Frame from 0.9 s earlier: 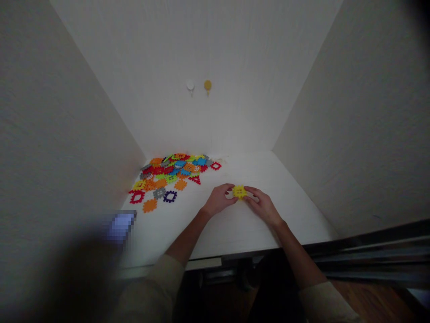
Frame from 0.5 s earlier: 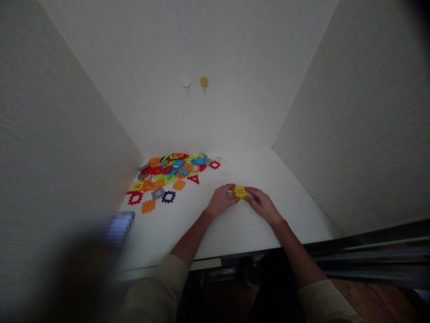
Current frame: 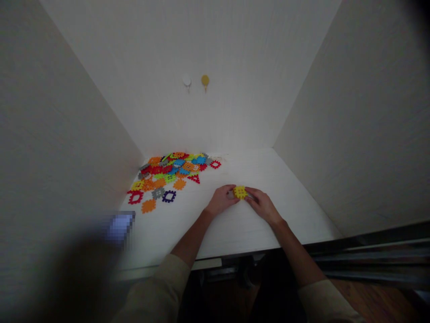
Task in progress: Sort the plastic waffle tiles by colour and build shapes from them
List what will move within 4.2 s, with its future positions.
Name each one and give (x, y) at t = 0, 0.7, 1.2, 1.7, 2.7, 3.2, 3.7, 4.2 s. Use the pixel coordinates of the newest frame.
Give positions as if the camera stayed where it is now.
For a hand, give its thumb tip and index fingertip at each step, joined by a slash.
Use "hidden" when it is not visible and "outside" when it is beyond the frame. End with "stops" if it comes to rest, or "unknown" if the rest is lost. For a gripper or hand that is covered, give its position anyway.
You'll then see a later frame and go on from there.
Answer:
left hand: (238, 200)/(236, 187) (235, 196)/(235, 187) (235, 197)/(236, 188) (235, 198)/(237, 188) (202, 169)/(200, 166) (205, 165)/(198, 162) (206, 167)/(199, 164) (203, 160)/(199, 155)
right hand: (247, 198)/(244, 189) (248, 198)/(244, 189) (247, 198)/(244, 190) (247, 199)/(244, 191) (232, 234)/(229, 222) (232, 232)/(231, 221) stops

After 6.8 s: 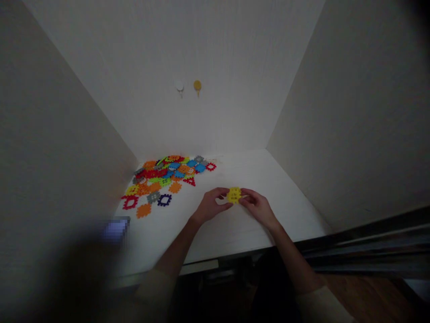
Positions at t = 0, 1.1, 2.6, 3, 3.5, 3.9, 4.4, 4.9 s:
left hand: (231, 205)/(231, 193) (233, 199)/(231, 186) (230, 198)/(228, 187) (230, 198)/(229, 187) (231, 198)/(229, 186) (219, 202)/(216, 188) (168, 181)/(167, 176) (168, 171)/(169, 170)
right hand: (241, 201)/(240, 191) (242, 197)/(241, 190) (242, 198)/(240, 191) (242, 199)/(240, 192) (241, 199)/(241, 192) (245, 202)/(246, 194) (215, 228)/(215, 217) (216, 226)/(215, 217)

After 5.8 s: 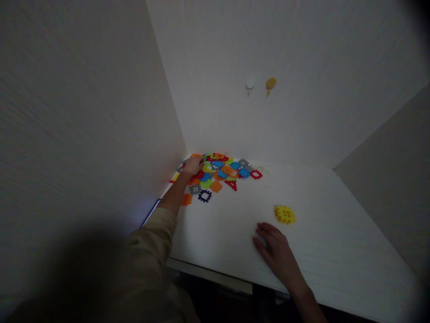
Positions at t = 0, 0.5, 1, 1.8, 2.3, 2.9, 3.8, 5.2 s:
stack of yellow square waffle tiles: (284, 214) (284, 214) (284, 214) (284, 214) (284, 214) (286, 213) (282, 212) (305, 211)
yellow triangular waffle tile: hidden hidden hidden (269, 208) (275, 219) (269, 205) (262, 210) (284, 210)
left hand: (203, 165)/(204, 164) (201, 170)/(209, 168) (203, 168)/(207, 168) (263, 207)/(264, 201) (273, 225)/(272, 216) (265, 208)/(264, 203) (261, 214)/(262, 207) (288, 215)/(284, 207)
right hand: (257, 242)/(256, 231) (257, 241)/(256, 231) (258, 241)/(256, 232) (284, 231)/(284, 219) (288, 231)/(284, 224) (296, 221)/(298, 211) (278, 215)/(278, 201) (300, 212)/(299, 202)

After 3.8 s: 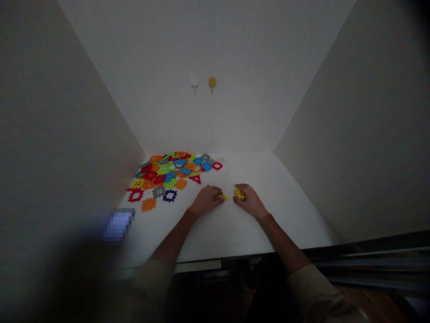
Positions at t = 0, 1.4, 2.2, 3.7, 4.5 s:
stack of yellow square waffle tiles: (239, 194) (256, 189) stops
yellow triangular waffle tile: (224, 196) (241, 192) stops
yellow square waffle tile: (138, 183) (138, 183) (138, 183) (138, 183) (215, 205)
left hand: (223, 200)/(223, 194) (244, 195)/(241, 190) (211, 200)/(211, 191) (141, 185)/(137, 183) (216, 212)/(216, 198)
right hand: (236, 197)/(235, 185) (251, 190)/(251, 183) (227, 222)/(225, 207) (220, 219)/(221, 208) (221, 215)/(222, 202)

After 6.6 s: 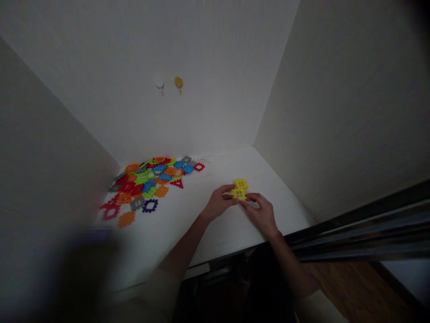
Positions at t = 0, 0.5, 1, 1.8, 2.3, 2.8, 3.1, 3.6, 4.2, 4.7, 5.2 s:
yellow square waffle tile: (239, 194) (240, 181) (241, 183) stops
left hand: (240, 202)/(235, 186) (241, 189)/(238, 177) (241, 191)/(237, 177) (238, 191)/(235, 179) (213, 205)/(212, 196) (198, 222)/(196, 210) stops
right hand: (243, 203)/(245, 197) (249, 187)/(247, 183) (250, 187)/(248, 182) (250, 184)/(248, 181) (233, 204)/(230, 197) (210, 219)/(208, 210) stops

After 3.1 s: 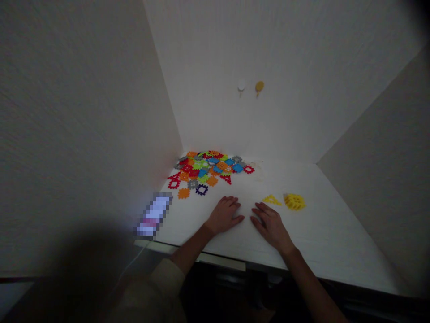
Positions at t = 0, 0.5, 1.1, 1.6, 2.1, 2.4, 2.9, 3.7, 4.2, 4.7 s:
left hand: (243, 218)/(242, 206) (243, 219)/(241, 207) (243, 219)/(241, 207) (243, 219)/(241, 207) (243, 217)/(240, 204) (226, 175)/(226, 171) (221, 157)/(221, 156) (217, 159)/(218, 159) (205, 161)/(208, 162) (218, 156)/(218, 156)

